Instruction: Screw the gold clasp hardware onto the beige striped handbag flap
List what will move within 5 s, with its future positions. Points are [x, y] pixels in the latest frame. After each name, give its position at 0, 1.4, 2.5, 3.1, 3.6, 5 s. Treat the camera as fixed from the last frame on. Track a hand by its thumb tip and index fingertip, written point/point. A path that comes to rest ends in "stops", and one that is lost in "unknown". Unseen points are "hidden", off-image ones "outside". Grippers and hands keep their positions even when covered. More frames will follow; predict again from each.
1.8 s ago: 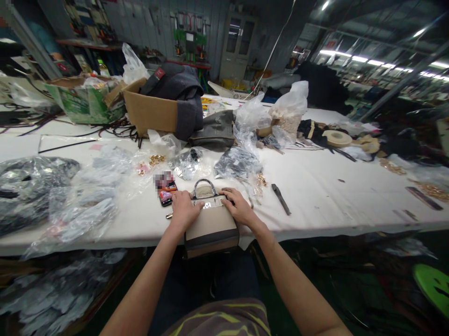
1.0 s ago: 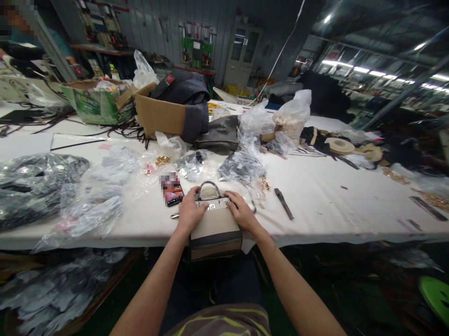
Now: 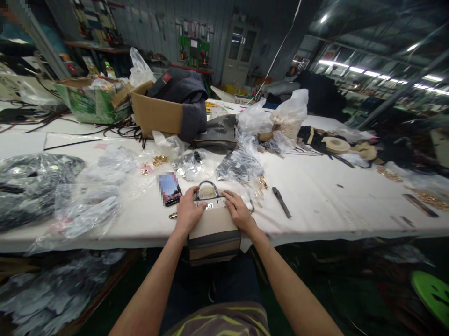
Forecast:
left hand: [204, 203]/[199, 189] [203, 203]/[199, 189] [201, 201]/[199, 190] [200, 203]/[201, 191] [204, 203]/[206, 199] [201, 206]/[204, 198]

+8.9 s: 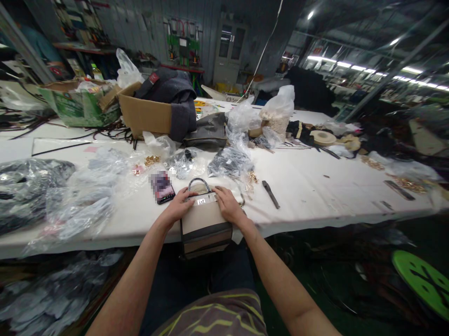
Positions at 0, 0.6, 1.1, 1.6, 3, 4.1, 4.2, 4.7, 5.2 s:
left hand: [193, 200]/[198, 195] [192, 202]/[192, 194] [189, 201]/[189, 195] unknown
right hand: [217, 196]/[210, 188] [216, 195]/[210, 188] [216, 196]/[211, 187] [216, 195]/[211, 186] [228, 173]/[225, 175] [234, 166]/[231, 167] [234, 166]/[231, 167] [209, 196]/[209, 196] [202, 197]/[202, 193]

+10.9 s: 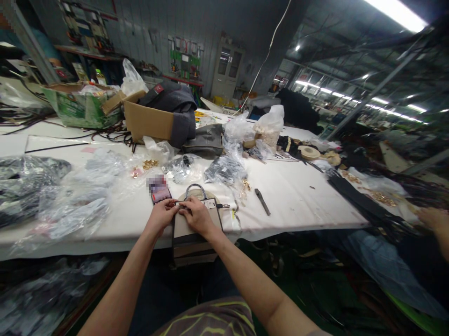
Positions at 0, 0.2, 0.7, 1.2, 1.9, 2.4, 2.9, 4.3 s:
small metal clasp plate: hidden hidden hidden [194, 216] [196, 216] [197, 216] [197, 217] [209, 202]
left hand: [183, 205]/[180, 204] [183, 205]/[179, 203] [183, 205]/[179, 203] [183, 205]/[178, 202] [184, 205]/[178, 202] [183, 205]/[178, 201] [183, 205]/[178, 202] [208, 202]/[210, 193]
right hand: [181, 210]/[177, 206] [180, 210]/[177, 206] [181, 210]/[177, 208] [200, 204]/[192, 206] [200, 215]/[196, 224] [198, 213]/[192, 219] [200, 213]/[196, 218] [213, 205]/[212, 205]

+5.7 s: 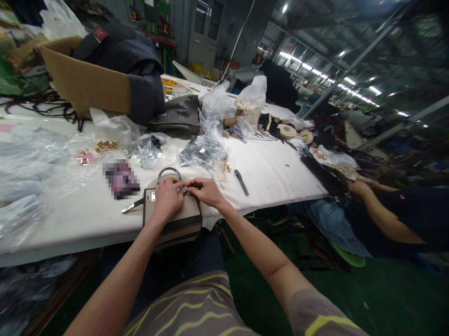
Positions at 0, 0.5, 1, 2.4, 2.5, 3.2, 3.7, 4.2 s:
dark slim hand tool: [241, 182] [241, 182] [241, 182] [241, 182] [241, 182] [251, 185] [194, 170] [189, 173]
right hand: [187, 189]/[185, 188] [187, 189]/[184, 189] [188, 193]/[184, 189] [190, 189]/[186, 181] [208, 175]/[207, 167] [247, 170]/[247, 172] [181, 162]/[190, 180] [174, 166]/[184, 181]

